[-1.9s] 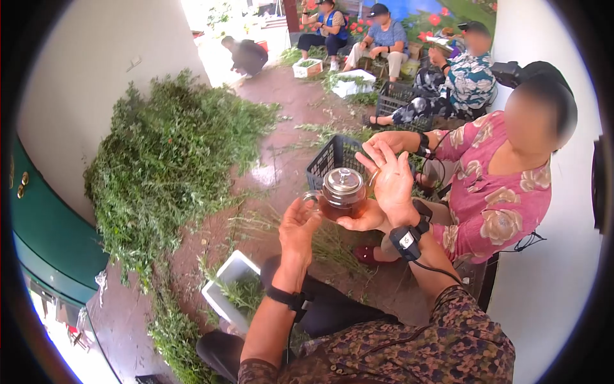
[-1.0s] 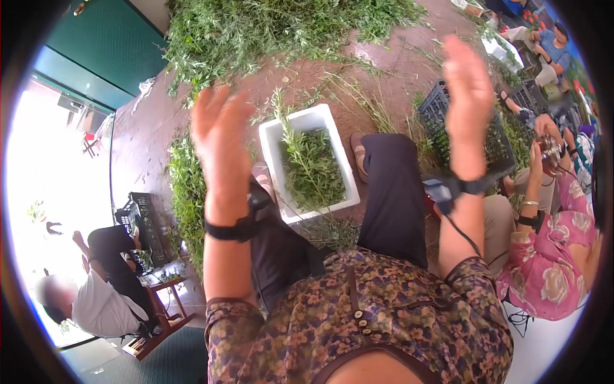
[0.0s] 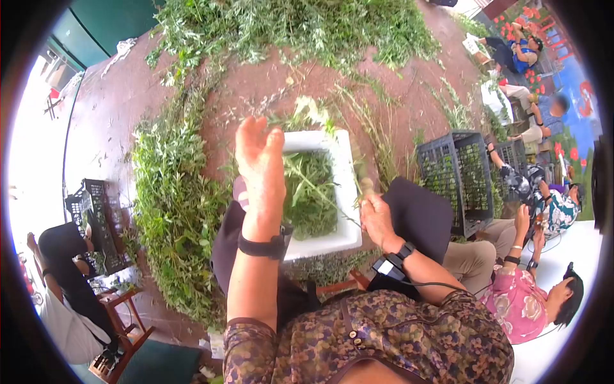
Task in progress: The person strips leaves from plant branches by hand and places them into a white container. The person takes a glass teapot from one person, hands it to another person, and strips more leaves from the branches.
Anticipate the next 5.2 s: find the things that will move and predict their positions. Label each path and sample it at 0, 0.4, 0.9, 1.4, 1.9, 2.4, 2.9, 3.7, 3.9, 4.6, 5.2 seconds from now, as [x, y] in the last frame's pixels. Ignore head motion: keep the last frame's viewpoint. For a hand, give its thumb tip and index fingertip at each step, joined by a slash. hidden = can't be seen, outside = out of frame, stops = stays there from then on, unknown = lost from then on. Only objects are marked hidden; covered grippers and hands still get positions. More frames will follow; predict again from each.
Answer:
leafy green branch: [343, 168] [359, 66] [343, 65] [307, 70] [279, 59] [257, 67] [270, 50] [290, 60] [290, 59] [267, 83] [255, 72]
left hand: [276, 132]/[254, 117] [294, 116]/[289, 103] [346, 115]/[343, 103] [348, 114]/[344, 107] [350, 108]/[343, 99] [322, 104]/[317, 95] [347, 87]/[335, 76] [352, 105]/[346, 102] [343, 108]/[342, 108] [333, 112]/[320, 104] [316, 102]/[318, 113]
right hand: [363, 201]/[358, 203] [367, 108]/[357, 112] [400, 95]/[358, 95] [408, 109]/[362, 104] [400, 123]/[366, 107] [364, 133]/[363, 140] [385, 124]/[382, 126] [363, 125]/[355, 132] [361, 126]/[352, 131] [353, 135]/[349, 138] [362, 147]/[366, 118]

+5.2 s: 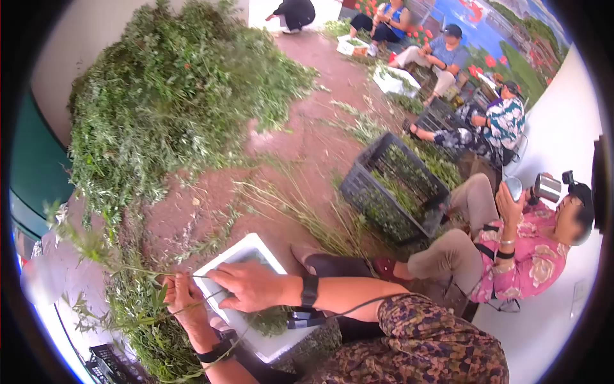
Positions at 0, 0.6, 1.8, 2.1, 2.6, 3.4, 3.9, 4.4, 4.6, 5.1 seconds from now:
leafy green branch: [134, 269] [142, 249] [143, 258] [154, 246] [165, 239] [151, 245] [147, 258] stops
left hand: [179, 274]/[186, 281] [184, 272]/[195, 270] [195, 283]/[195, 281] [214, 282]/[215, 280] [216, 281]/[199, 272] [196, 284]/[200, 280] [181, 284]/[179, 274] [182, 283]/[183, 283] [190, 281]/[190, 284] [189, 290]/[183, 281]
right hand: [226, 297]/[213, 275] [219, 284]/[220, 293] [240, 225]/[241, 231] [207, 285]/[201, 274] [211, 275]/[212, 274] [215, 278]/[217, 283] [216, 285]/[219, 291] [214, 293]/[217, 292] [215, 287]/[220, 287] [215, 284]/[219, 291]

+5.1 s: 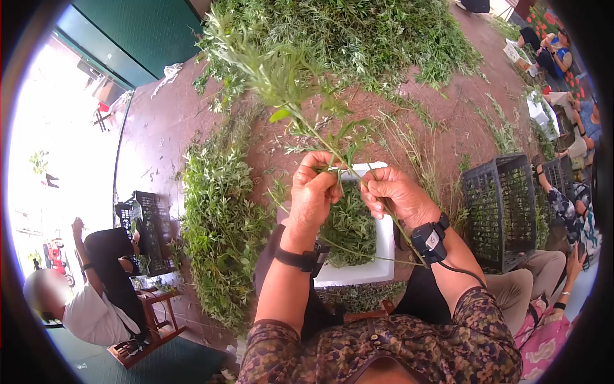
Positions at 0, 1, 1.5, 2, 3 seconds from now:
leafy green branch: [305, 123] [307, 123] [301, 131] [297, 121] [283, 142]
left hand: [332, 175]/[332, 162] [337, 162]/[342, 166] [327, 155]/[324, 160] [327, 160]/[329, 157] [348, 173]/[356, 174]
right hand: [371, 181]/[365, 191] [359, 190]/[357, 190] [359, 196]/[364, 194] [365, 194]/[362, 200] [365, 201]/[361, 214]

